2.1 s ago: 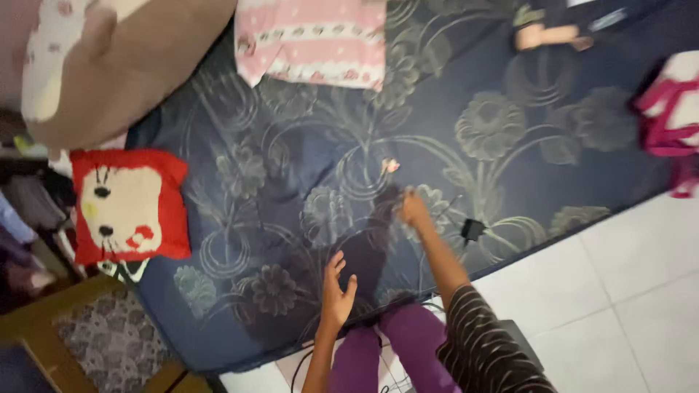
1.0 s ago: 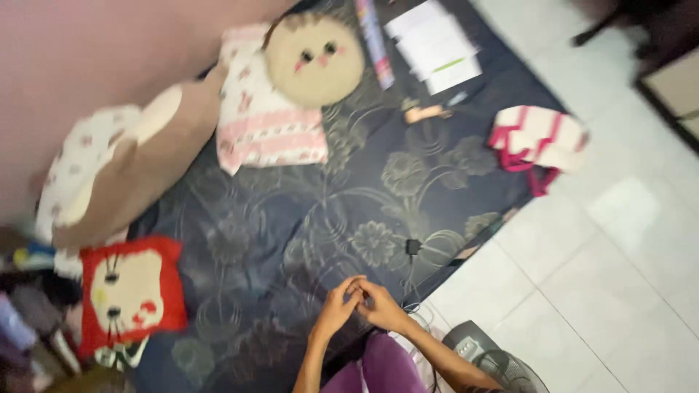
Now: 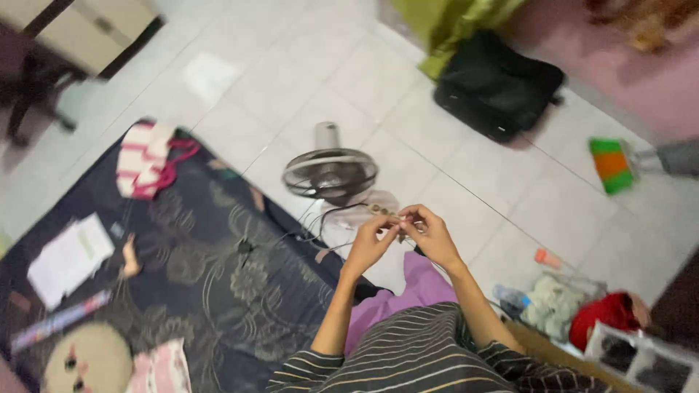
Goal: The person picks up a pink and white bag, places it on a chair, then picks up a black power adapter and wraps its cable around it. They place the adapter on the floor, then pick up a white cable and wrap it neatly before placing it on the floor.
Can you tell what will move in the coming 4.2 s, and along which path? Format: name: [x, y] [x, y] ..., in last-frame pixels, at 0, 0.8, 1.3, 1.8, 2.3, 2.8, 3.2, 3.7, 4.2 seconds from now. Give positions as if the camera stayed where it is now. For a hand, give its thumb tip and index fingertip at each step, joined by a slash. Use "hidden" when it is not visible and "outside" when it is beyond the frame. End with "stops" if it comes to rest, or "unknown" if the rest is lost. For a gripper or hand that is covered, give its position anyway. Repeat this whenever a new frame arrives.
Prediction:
small pink keychain with key: [401, 230] [615, 185] outside outside outside hidden hidden hidden hidden
left hand: [399, 228]/[402, 223] [629, 178]/[636, 179] outside outside outside outside outside outside outside
right hand: [400, 227]/[399, 213] [628, 182]/[642, 172] outside outside unknown

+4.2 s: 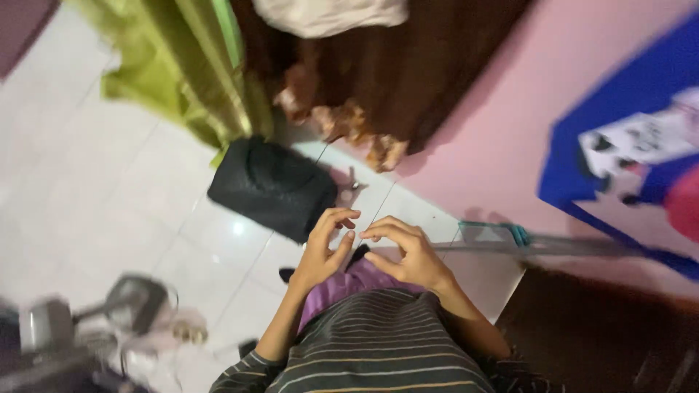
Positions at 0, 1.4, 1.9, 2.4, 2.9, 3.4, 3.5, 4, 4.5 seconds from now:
left hand: [353, 232]/[359, 215] outside outside outside outside outside outside outside outside
right hand: [365, 256]/[362, 237] outside outside outside outside outside outside outside outside

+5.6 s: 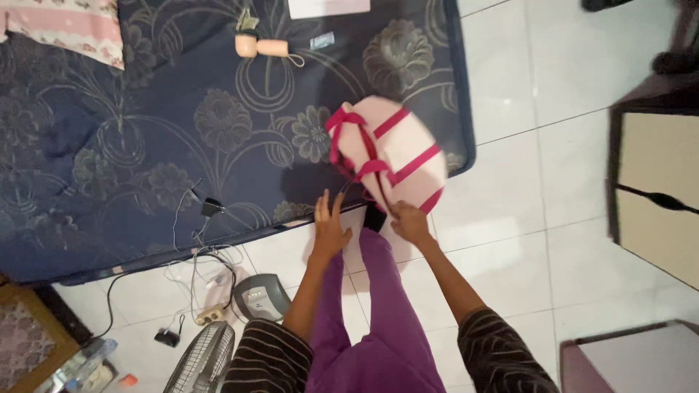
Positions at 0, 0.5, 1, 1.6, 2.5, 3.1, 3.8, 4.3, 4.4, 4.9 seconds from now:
pink and white bag: [389, 153] [356, 297] [317, 366] outside outside outside outside stops
left hand: [350, 228]/[343, 193] [355, 325]/[341, 275] outside outside outside outside outside outside outside outside
right hand: [392, 224]/[390, 207] [362, 343]/[358, 334] outside outside outside outside outside outside outside outside/[275, 387]

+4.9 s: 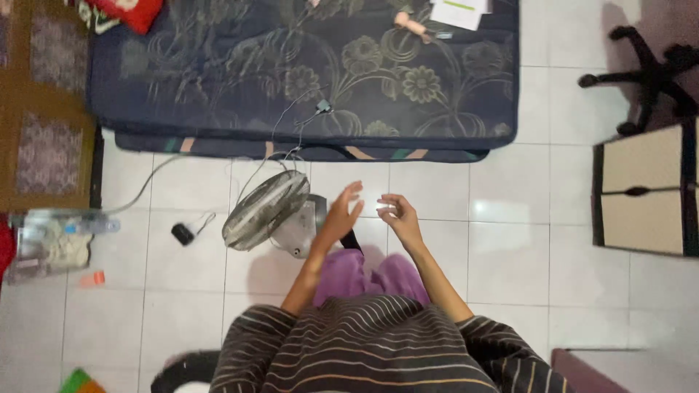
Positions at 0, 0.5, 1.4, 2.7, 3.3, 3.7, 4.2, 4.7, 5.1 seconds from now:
black power adapter with cable: [323, 107] [323, 107] [323, 107] [320, 37] outside [295, 1] outside outside outside
left hand: [362, 202]/[361, 180] [310, 131]/[296, 120] [308, 113]/[292, 112] [299, 100]/[298, 103] [297, 106]/[266, 101] [245, 3]/outside outside outside outside
right hand: [378, 215]/[383, 194] [384, 115]/[385, 99] [348, 112]/[348, 101] [336, 48]/[316, 48] outside outside/[296, 15] outside outside outside

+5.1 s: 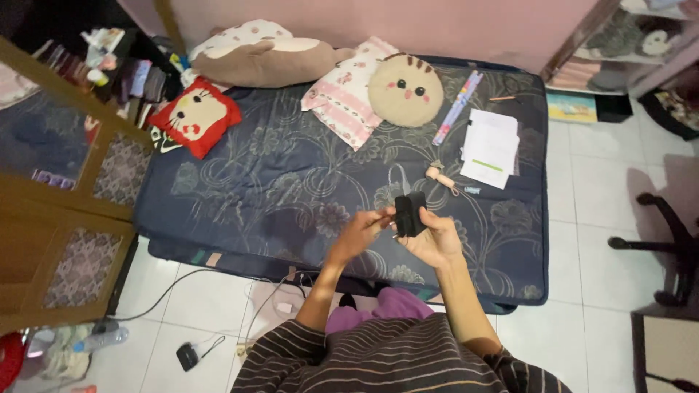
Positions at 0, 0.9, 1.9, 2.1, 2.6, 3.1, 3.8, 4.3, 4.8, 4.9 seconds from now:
black power adapter with cable: [410, 215] [440, 221] [448, 244] [429, 252] [415, 267] [398, 264] [454, 222] [405, 249] [454, 218] [461, 220]
left hand: [390, 220]/[392, 230] [383, 206]/[390, 190] [414, 237]/[416, 241] [416, 233]/[419, 231] [420, 235]/[422, 234] [404, 222]/[407, 230] [399, 245]/[397, 242] [408, 211]/[407, 213] [411, 245]/[414, 245] [409, 250]/[408, 248]
right hand: [423, 205]/[403, 206] [452, 223]/[451, 204] [452, 229]/[442, 218] [427, 238]/[418, 236] [413, 256]/[411, 255] [410, 286]/[396, 268] [445, 238]/[468, 228] [405, 267]/[414, 236] [444, 235]/[470, 220] [449, 232]/[472, 221]

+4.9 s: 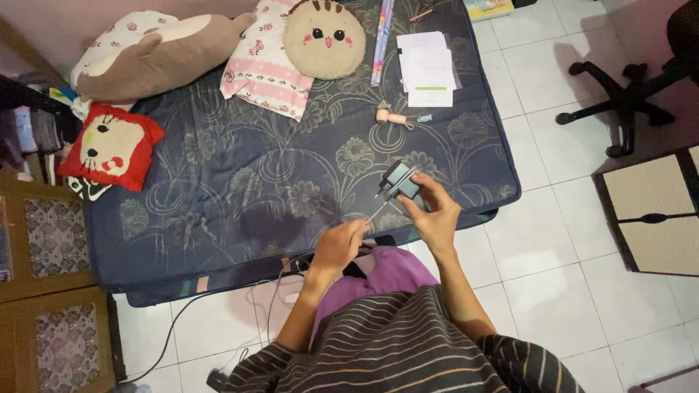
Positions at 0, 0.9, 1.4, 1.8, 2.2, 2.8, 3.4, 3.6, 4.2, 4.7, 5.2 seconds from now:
black power adapter with cable: [401, 181] [395, 187] [367, 242] [394, 194] [378, 214] [378, 212] [421, 209] [449, 209] [551, 168] [589, 87] [620, 36]
left hand: [367, 229]/[367, 226] [363, 229]/[369, 227] [366, 223]/[361, 222] [367, 220]/[369, 229] [362, 218]/[356, 216] [375, 239]/[370, 228] [423, 222]/[419, 219] [442, 223]/[441, 214] [522, 169]/[523, 162] [558, 99]/[555, 80] [595, 51]/[597, 33]
right hand: [395, 197]/[412, 178] [392, 210]/[411, 177] [381, 256]/[371, 228] [391, 216]/[405, 185] [385, 228]/[382, 203] [380, 231]/[395, 199] [423, 224]/[438, 202] [456, 226]/[472, 207] [550, 167]/[563, 160] [584, 84]/[608, 77] [621, 41]/[639, 26]

